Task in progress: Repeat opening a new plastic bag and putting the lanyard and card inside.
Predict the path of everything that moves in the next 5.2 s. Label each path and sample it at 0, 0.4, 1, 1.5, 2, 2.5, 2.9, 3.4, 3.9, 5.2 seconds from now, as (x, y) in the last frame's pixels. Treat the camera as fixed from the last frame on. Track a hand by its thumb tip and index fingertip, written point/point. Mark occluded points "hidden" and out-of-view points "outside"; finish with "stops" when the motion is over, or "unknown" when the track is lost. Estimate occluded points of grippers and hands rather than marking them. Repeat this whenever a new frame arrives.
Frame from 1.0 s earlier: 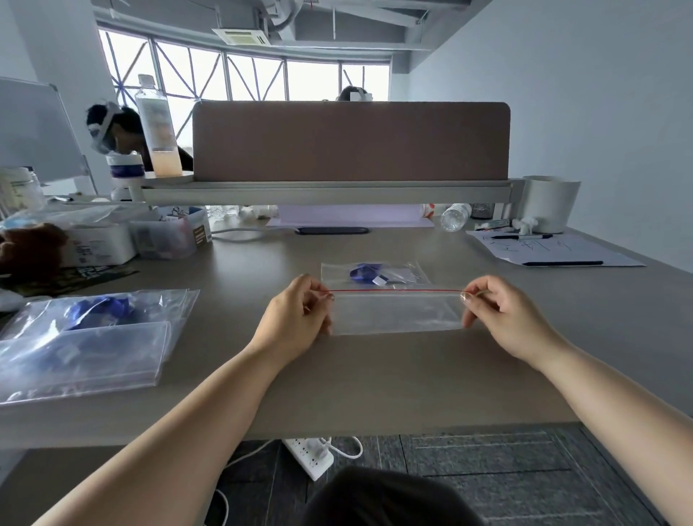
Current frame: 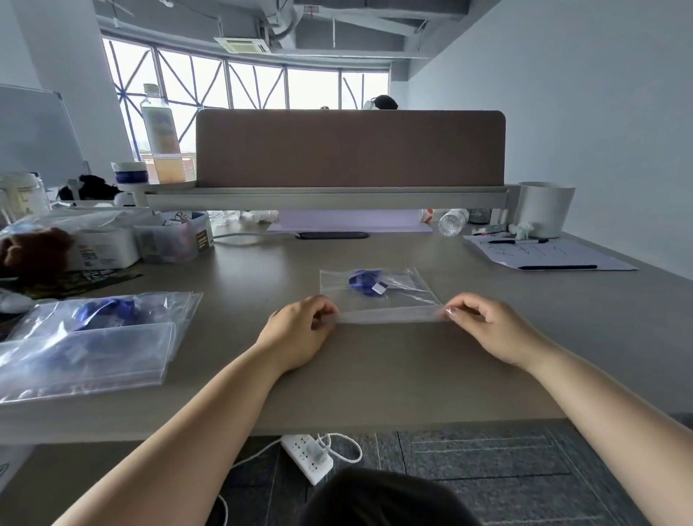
clear zip bag with blue lanyard: (379, 295) (383, 316) (377, 318) (379, 313) (259, 296) (85, 336) (104, 346) (106, 348) (108, 336) (116, 344)
stack of clear bags with blue lanyards: (95, 342) (95, 342) (95, 342) (95, 342) (95, 342) hidden hidden hidden hidden (143, 348)
left hand: (334, 320)/(337, 317) (325, 306)/(324, 313) (321, 300)/(306, 297) (320, 291)/(314, 290) (191, 257)/(170, 247) (2, 295)/(6, 288) (49, 301)/(58, 278) (84, 339)/(92, 301) (91, 324)/(94, 288) (71, 327)/(13, 338)
right hand: (445, 315)/(438, 317) (451, 304)/(447, 306) (412, 300)/(424, 299) (423, 293)/(426, 291) (328, 265)/(327, 261) (182, 287)/(178, 283) (156, 276)/(166, 257) (122, 346)/(136, 302) (122, 332)/(138, 292) (167, 316)/(200, 303)

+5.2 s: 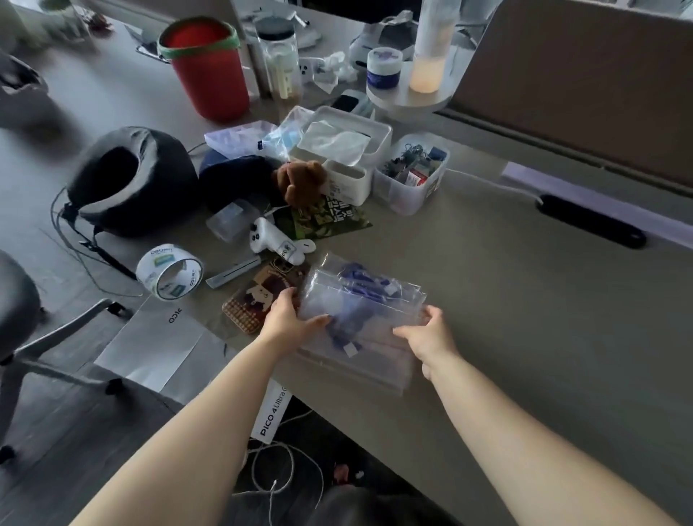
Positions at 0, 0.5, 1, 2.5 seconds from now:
clear zip bag with blue lanyard: (355, 333) (361, 329) (384, 331) outside
stack of clear bags with blue lanyards: (364, 309) (369, 307) (394, 311) outside
left hand: (332, 314)/(295, 288) (337, 310)/(316, 296) (360, 304)/(347, 293) outside
right hand: (393, 328)/(418, 307) (392, 324)/(402, 311) (422, 324)/(434, 316) outside

